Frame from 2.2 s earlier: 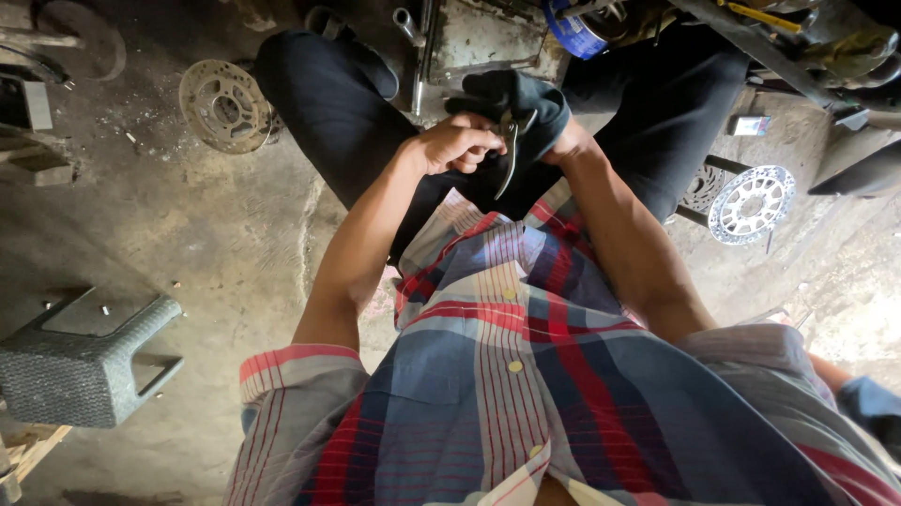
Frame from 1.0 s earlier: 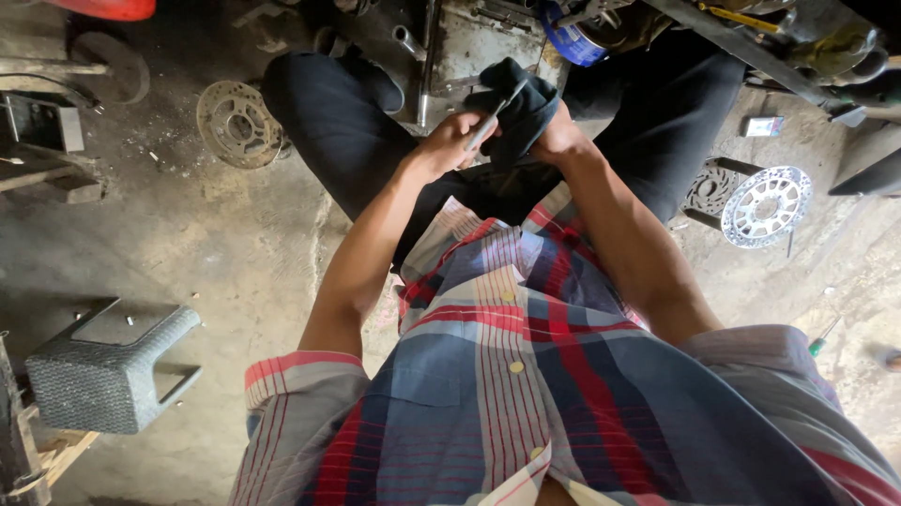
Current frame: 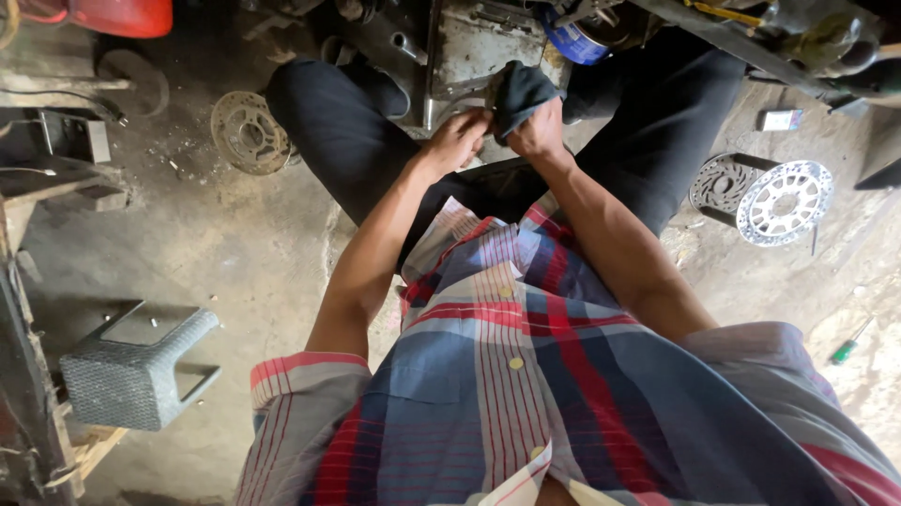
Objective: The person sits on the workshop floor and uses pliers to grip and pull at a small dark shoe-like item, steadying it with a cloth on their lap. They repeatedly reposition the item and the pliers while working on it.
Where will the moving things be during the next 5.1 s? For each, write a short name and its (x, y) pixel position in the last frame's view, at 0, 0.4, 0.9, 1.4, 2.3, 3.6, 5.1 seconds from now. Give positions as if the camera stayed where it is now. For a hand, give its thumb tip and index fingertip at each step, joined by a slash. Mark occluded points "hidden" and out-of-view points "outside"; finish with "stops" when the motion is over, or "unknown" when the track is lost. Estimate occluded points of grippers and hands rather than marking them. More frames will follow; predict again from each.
silver metal pliers: (481, 108) (482, 101) (467, 98) (470, 101) (472, 96) (490, 112) (471, 92)
dark cloth rag: (521, 96) (522, 103) (515, 102) (512, 114) (519, 107) (527, 89) (512, 102)
left hand: (490, 121)/(484, 134) (487, 117)/(481, 111) (476, 113)/(471, 99) (480, 121)/(476, 103) (483, 119)/(479, 103) (491, 124)/(495, 126) (480, 115)/(477, 104)
right hand: (493, 106)/(502, 92) (507, 107)/(513, 109) (502, 111)/(504, 100) (511, 109)/(505, 100) (499, 113)/(501, 102) (529, 88)/(519, 92) (519, 99)/(511, 102)

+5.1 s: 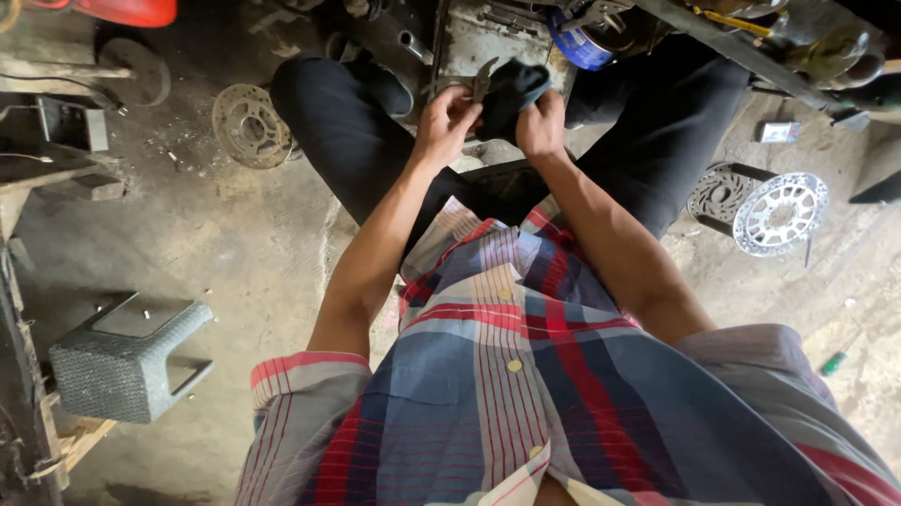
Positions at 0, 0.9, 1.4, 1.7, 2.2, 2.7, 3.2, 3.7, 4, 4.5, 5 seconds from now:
silver metal pliers: (470, 84) hidden hidden hidden hidden (458, 124) (459, 118) (436, 115) (441, 123) (446, 126) (434, 129)
dark cloth rag: (511, 96) (488, 95) (486, 104) (478, 99) (487, 98) (497, 97) (480, 99) (464, 134) (470, 115) (473, 111) (461, 137)
left hand: (479, 107)/(476, 97) (593, 193)/(583, 154) (589, 214)/(579, 186) (480, 215)/(458, 179) (534, 150)/(510, 89) (459, 142)/(446, 151) (441, 132)/(440, 139) (430, 138)/(438, 156) (436, 139)/(441, 153) (447, 145)/(446, 154) (420, 140)/(426, 160)
right hand: (517, 93)/(510, 96) (497, 76)/(489, 86) (496, 80)/(490, 83) (497, 76)/(494, 73) (488, 101)/(479, 105) (510, 75)/(501, 85) (491, 87)/(479, 92) (466, 121)/(462, 135) (464, 120)/(461, 129) (468, 115)/(463, 126) (463, 123)/(459, 134)

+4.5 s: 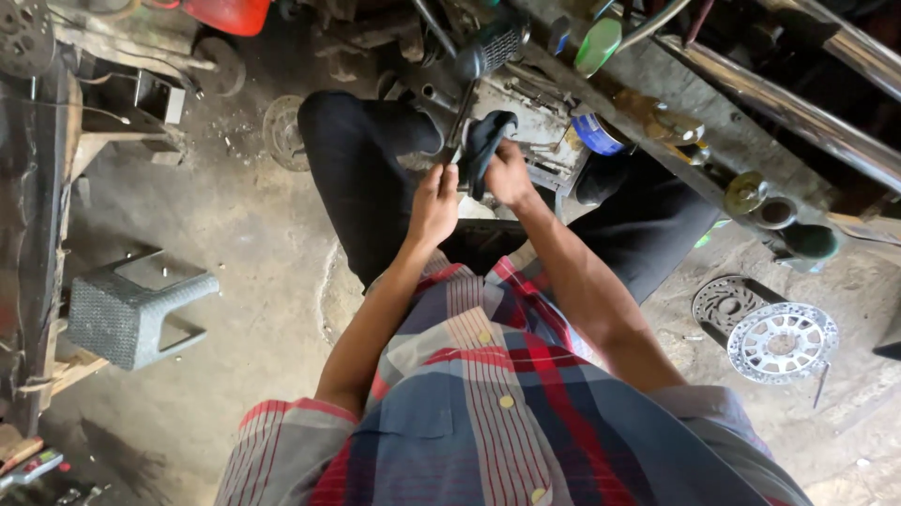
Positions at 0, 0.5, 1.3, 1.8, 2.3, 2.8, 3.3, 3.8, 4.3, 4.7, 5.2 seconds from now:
silver metal pliers: (456, 152) (445, 151) (453, 149) (465, 155) (455, 160) (457, 157) (458, 145) (465, 149) (489, 201) (485, 161) (468, 170)
dark cloth rag: (484, 145) (470, 166) (491, 149) (493, 134) (487, 137) (484, 139) (497, 137) (498, 136) (517, 144) (514, 137) (483, 148)
left hand: (453, 168)/(452, 177) (430, 158)/(431, 177) (430, 160)/(447, 160) (446, 163)/(463, 165) (435, 162)/(447, 169) (437, 164)/(450, 170) (432, 157)/(451, 155) (436, 157)/(458, 160) (504, 202)/(496, 202) (471, 184)/(484, 203) (451, 171)/(478, 205)
right hand: (479, 147)/(473, 156) (475, 154)/(469, 163) (500, 132)/(484, 138) (484, 142)/(476, 148) (482, 160)/(477, 151) (476, 152)/(474, 151) (507, 127)/(491, 129) (508, 121)/(484, 122) (517, 141)/(507, 142) (535, 112)/(503, 116) (482, 144)/(478, 160)

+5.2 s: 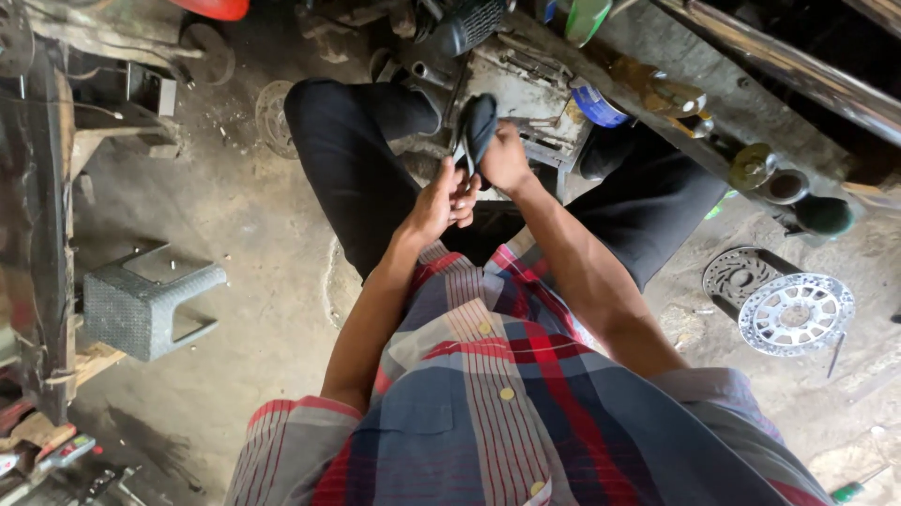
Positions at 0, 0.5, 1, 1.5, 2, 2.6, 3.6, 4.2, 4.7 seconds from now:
silver metal pliers: (463, 155) (463, 157) (449, 146) (445, 151) (448, 143) (450, 176) (468, 170) (460, 172) (457, 136)
dark cloth rag: (479, 129) (483, 130) (484, 133) (474, 138) (473, 134) (466, 154) (498, 179) (520, 188) (517, 157)
left hand: (445, 157)/(475, 190) (443, 160)/(471, 190) (429, 150)/(464, 181) (429, 148)/(457, 183) (428, 149)/(464, 172) (449, 168)/(451, 179) (458, 157)/(462, 157) (448, 142)/(454, 147) (427, 126)/(432, 128)
right hand: (477, 125)/(474, 142) (482, 124)/(475, 140) (481, 124)/(474, 133) (466, 140)/(458, 142) (468, 138)/(461, 150) (468, 165)/(463, 165) (498, 192)/(489, 183) (524, 188)/(515, 185) (504, 175)/(505, 170)

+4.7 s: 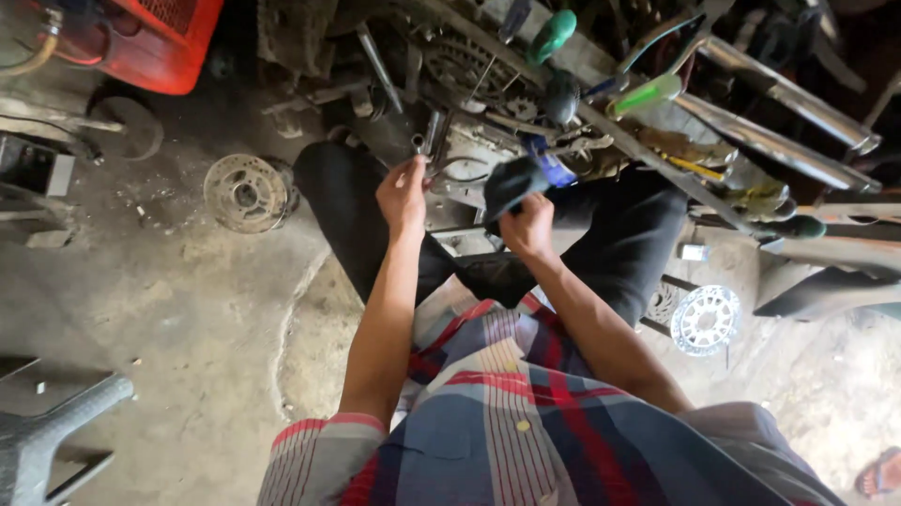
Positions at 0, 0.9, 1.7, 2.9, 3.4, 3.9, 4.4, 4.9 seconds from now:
silver metal pliers: (448, 170) (455, 184) (447, 175) (475, 171) (468, 185) (467, 180) (477, 155) (501, 164)
dark cloth rag: (512, 186) (478, 208) (483, 212) (517, 177) (486, 188) (499, 196) (511, 191) (531, 177)
left hand: (420, 161)/(422, 163) (469, 181)/(464, 185) (429, 153)/(430, 160) (470, 159)/(460, 168) (471, 160)/(458, 175) (459, 152)/(453, 163) (451, 145)/(452, 153) (491, 172)/(489, 175)
right hand: (502, 203)/(502, 198) (482, 206)/(494, 200) (492, 210)/(488, 206) (516, 180)/(517, 174) (490, 204)/(498, 194) (504, 202)/(512, 206) (522, 186)/(515, 188) (559, 157)/(550, 155)

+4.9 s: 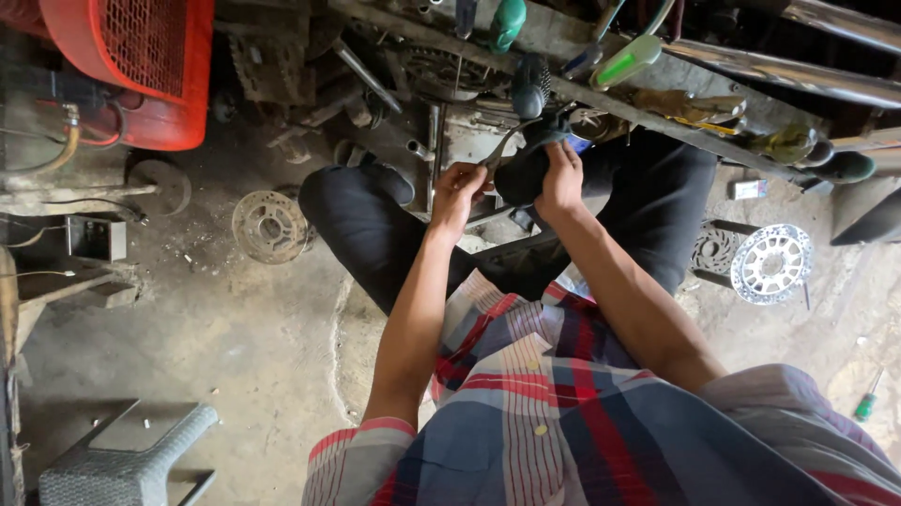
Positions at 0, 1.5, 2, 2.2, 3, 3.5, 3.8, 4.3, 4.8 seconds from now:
silver metal pliers: (491, 159) (489, 190) (467, 189) (466, 192) (474, 187) (479, 184) (431, 166) (462, 189) (455, 185)
dark cloth rag: (527, 164) (492, 217) (482, 215) (477, 219) (497, 200) (504, 199) (535, 176) (497, 198) (501, 194)
left hand: (482, 169)/(482, 173) (474, 162)/(485, 182) (431, 155)/(446, 177) (444, 158)/(456, 178) (485, 176)/(467, 164) (471, 175)/(457, 191) (430, 162)/(420, 168) (472, 184)/(451, 176) (468, 178)/(450, 189)
right hand: (551, 137)/(541, 137) (489, 212)/(490, 220) (484, 213)/(481, 219) (474, 215)/(471, 218) (497, 211)/(509, 205) (506, 197)/(510, 179) (550, 150)/(530, 161) (493, 178)/(488, 187) (489, 173)/(489, 187)

